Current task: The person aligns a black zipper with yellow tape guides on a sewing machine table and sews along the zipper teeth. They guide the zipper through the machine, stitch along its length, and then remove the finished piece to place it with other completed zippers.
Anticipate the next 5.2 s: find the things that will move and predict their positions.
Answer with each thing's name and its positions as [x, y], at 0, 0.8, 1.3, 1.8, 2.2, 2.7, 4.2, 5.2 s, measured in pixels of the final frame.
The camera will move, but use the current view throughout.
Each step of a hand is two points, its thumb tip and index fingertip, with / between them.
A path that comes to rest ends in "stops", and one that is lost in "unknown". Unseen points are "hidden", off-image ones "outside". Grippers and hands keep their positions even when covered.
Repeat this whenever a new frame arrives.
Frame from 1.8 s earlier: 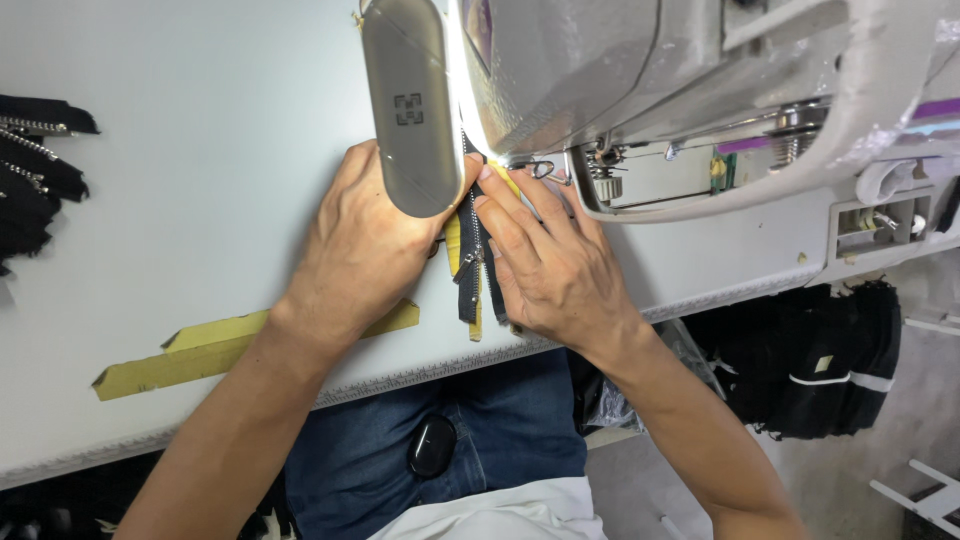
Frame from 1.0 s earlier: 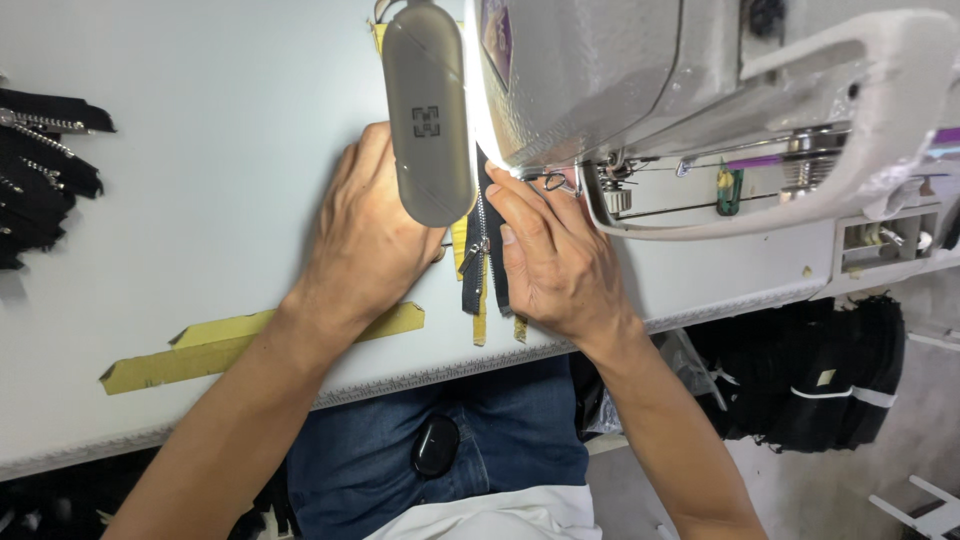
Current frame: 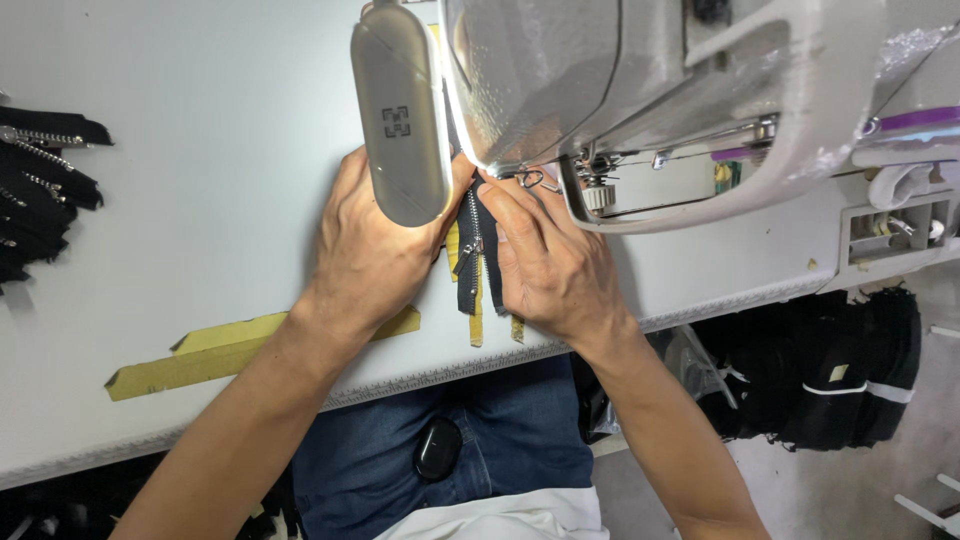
black zipper with metal teeth: [474, 220] [476, 213] [483, 209] [483, 200] [488, 218] [472, 249] [474, 234] [477, 230]
left hand: [451, 184]/[469, 155] [440, 183]/[423, 161] [477, 274]/[474, 244] [470, 229]/[480, 191] [478, 221]/[485, 184] [461, 211]/[448, 199] [455, 194]/[444, 189] [440, 187]/[418, 194]
right hand: [512, 225]/[488, 188] [538, 229]/[541, 181] [501, 299]/[493, 279] [498, 316]/[493, 286] [511, 256]/[499, 201] [514, 251]/[493, 205] [511, 226]/[484, 190] [515, 223]/[486, 184]

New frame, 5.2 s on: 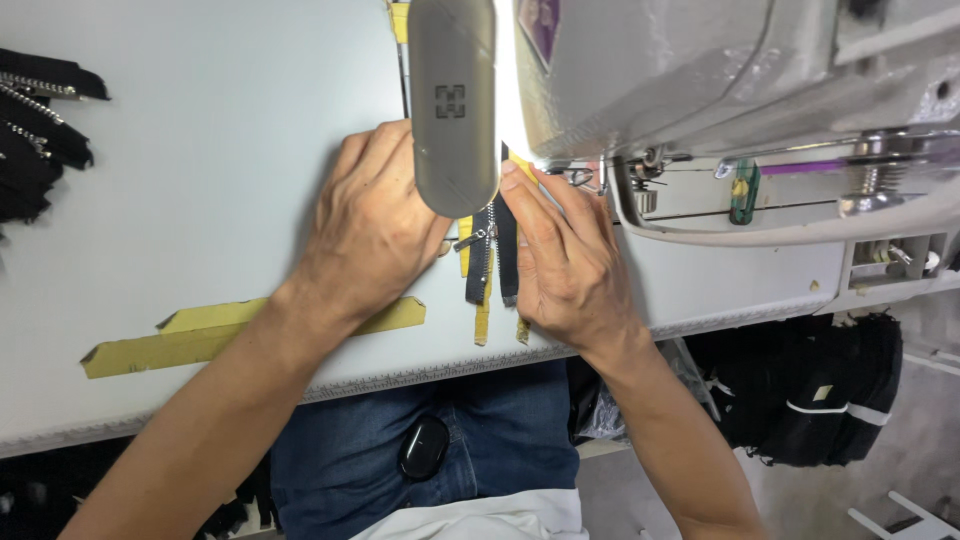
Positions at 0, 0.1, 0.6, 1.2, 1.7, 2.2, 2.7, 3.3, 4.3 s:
left hand: [462, 177]/[438, 182] [455, 173]/[434, 192] [473, 182]/[502, 146] [459, 176]/[474, 191] [453, 177]/[474, 150] [467, 191]/[458, 174] [490, 210]/[468, 185] [482, 205]/[470, 204] [477, 201]/[455, 201]
right hand: [536, 221]/[511, 178] [533, 222]/[508, 179] [539, 230]/[515, 185] [536, 218]/[508, 177] [524, 202]/[510, 159] [558, 222]/[554, 174] [516, 229]/[506, 196] [521, 230]/[509, 188] [521, 235]/[494, 195]

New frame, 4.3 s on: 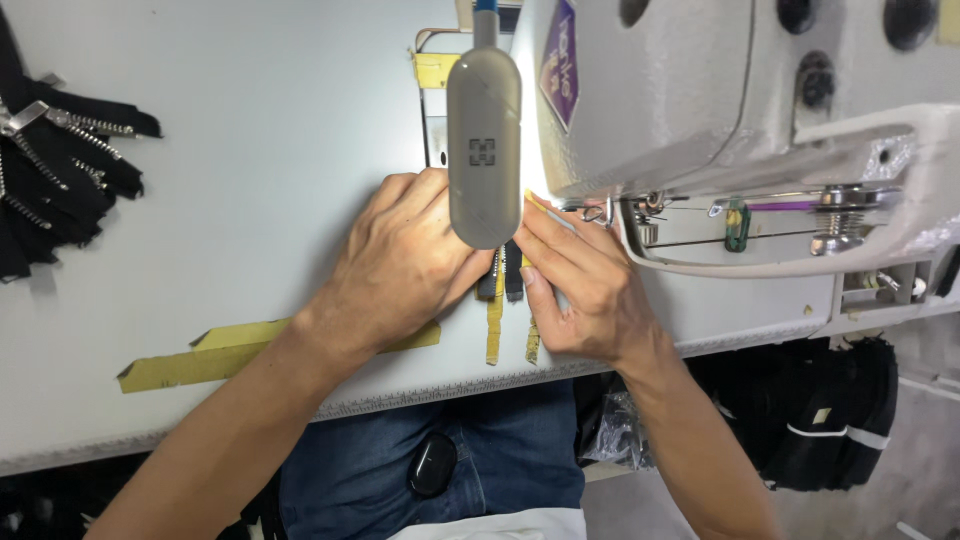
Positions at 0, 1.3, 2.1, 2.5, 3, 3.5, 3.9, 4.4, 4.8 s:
black zipper with metal teeth: [507, 260] [508, 226] [485, 196] [485, 202] [515, 194] [508, 213] [506, 242] [504, 244] [499, 249]
left hand: [491, 230]/[471, 230] [484, 214]/[502, 196] [461, 218]/[468, 239] [483, 221]/[465, 221] [509, 65]/[474, 63] [435, 109]/[464, 74] [454, 205]/[434, 201] [432, 162]/[434, 202] [435, 170]/[439, 202]
right hand: [532, 262]/[507, 225] [547, 258]/[517, 222] [474, 314]/[490, 288] [508, 318]/[498, 296] [547, 336]/[519, 298] [529, 341]/[512, 294] [542, 277]/[530, 241] [541, 252]/[516, 210] [533, 253]/[516, 222]

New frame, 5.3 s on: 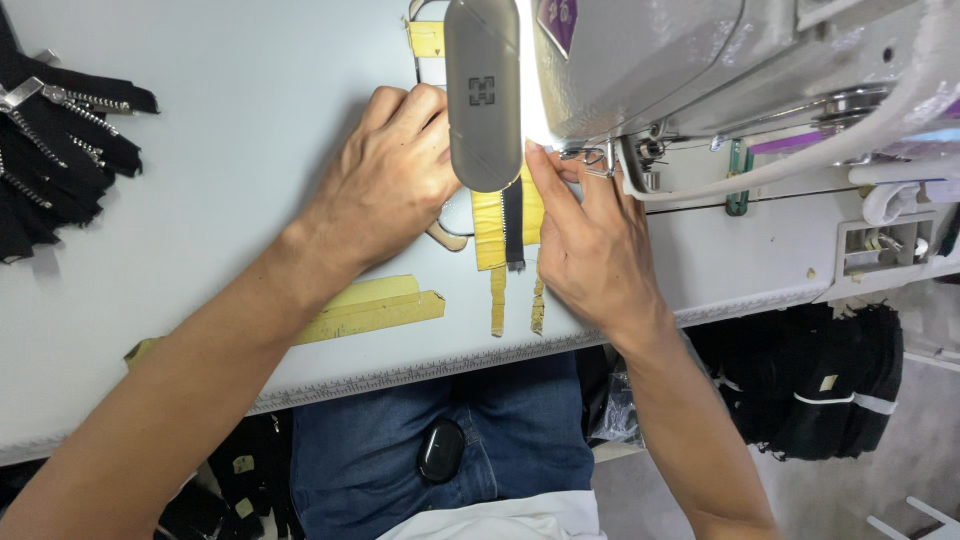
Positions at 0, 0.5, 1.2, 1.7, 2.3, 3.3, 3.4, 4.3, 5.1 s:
black zipper with metal teeth: [513, 202] [510, 202] [511, 203] [510, 206] [509, 204] [511, 196] [510, 197] [512, 166] [514, 173]
left hand: [444, 139]/[440, 169] [473, 161]/[454, 170] [475, 158]/[457, 172] [464, 153]/[446, 176] [467, 155]/[452, 170] [444, 116]/[443, 141] [455, 118]/[441, 141] [435, 120]/[421, 165] [459, 133]/[508, 142]
right hand: [564, 199]/[529, 146] [568, 205]/[514, 168] [570, 215]/[520, 177] [561, 210]/[515, 186] [570, 196]/[510, 167] [578, 189]/[516, 164] [578, 190]/[511, 157] [569, 183]/[518, 154] [572, 192]/[519, 158]

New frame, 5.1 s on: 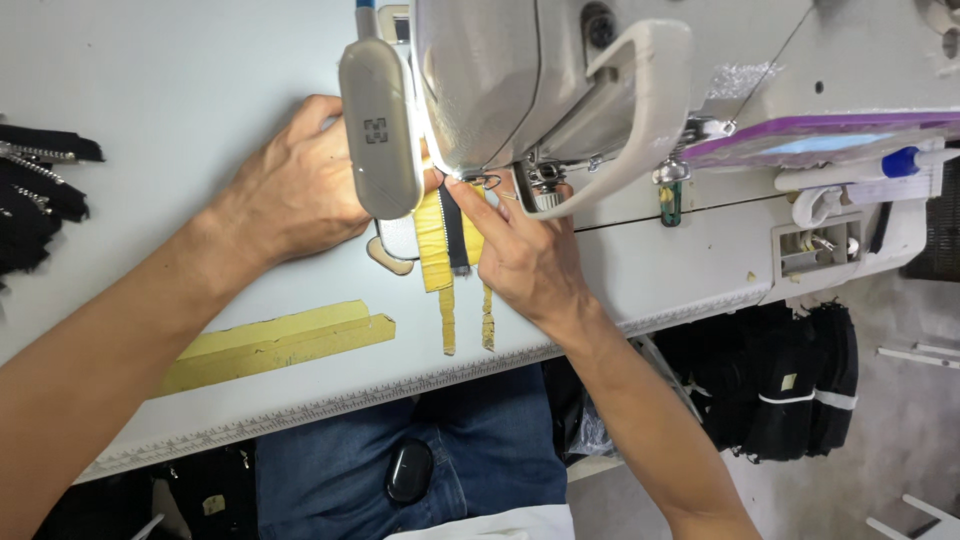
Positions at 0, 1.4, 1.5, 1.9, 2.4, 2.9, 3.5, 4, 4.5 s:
black zipper with metal teeth: [449, 198] [447, 210] [447, 211] [450, 211] [448, 208] [443, 185] [443, 202] [440, 216] [443, 215]
left hand: [394, 164]/[439, 170] [370, 154]/[396, 150] [358, 160]/[390, 156] [367, 155]/[377, 174] [367, 161]/[383, 180] [371, 156]/[353, 197] [418, 198]/[403, 201] [384, 195]/[398, 206] [412, 194]/[404, 206]
right hand: [507, 212]/[453, 184] [507, 191]/[456, 175] [517, 212]/[447, 176] [511, 201]/[450, 180] [517, 211]/[455, 180] [511, 225]/[447, 201] [451, 244]/[448, 241] [448, 254]/[445, 246] [454, 255]/[441, 245]

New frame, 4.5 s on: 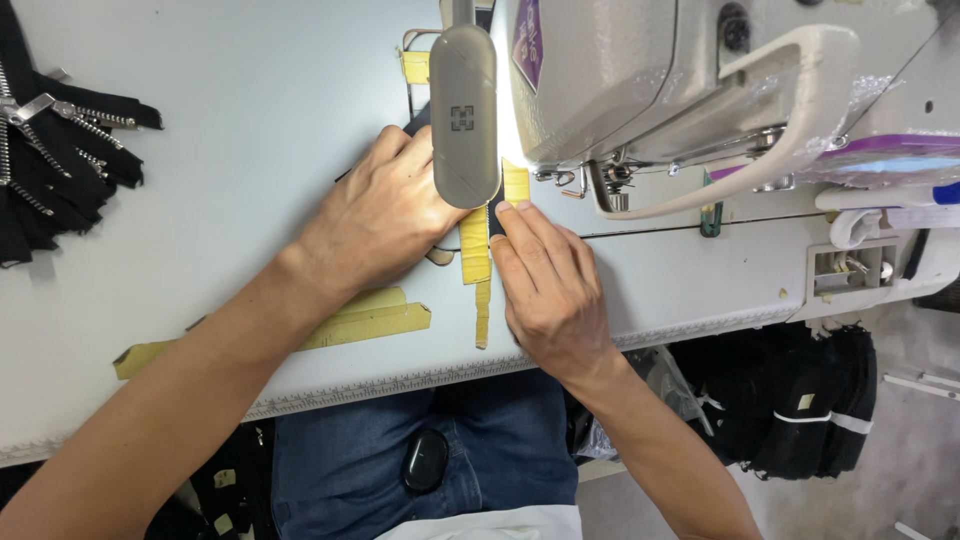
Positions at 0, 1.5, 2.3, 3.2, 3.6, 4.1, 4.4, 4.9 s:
black zipper with metal teeth: [495, 210] [431, 106] [431, 106] [503, 203] [505, 205] [496, 211] [495, 224] [493, 223]
left hand: [466, 186]/[456, 198] [443, 185]/[460, 181] [471, 185]/[447, 201] [472, 175]/[484, 179] [467, 179]/[484, 187] [438, 215]/[439, 219] [429, 173]/[429, 189] [440, 175]/[433, 189]
right hand: [503, 251]/[491, 240] [498, 219]/[500, 239] [511, 216]/[508, 225] [546, 206]/[514, 187] [543, 216]/[500, 187] [543, 232]/[499, 195] [547, 219]/[486, 192] [550, 221]/[481, 185]

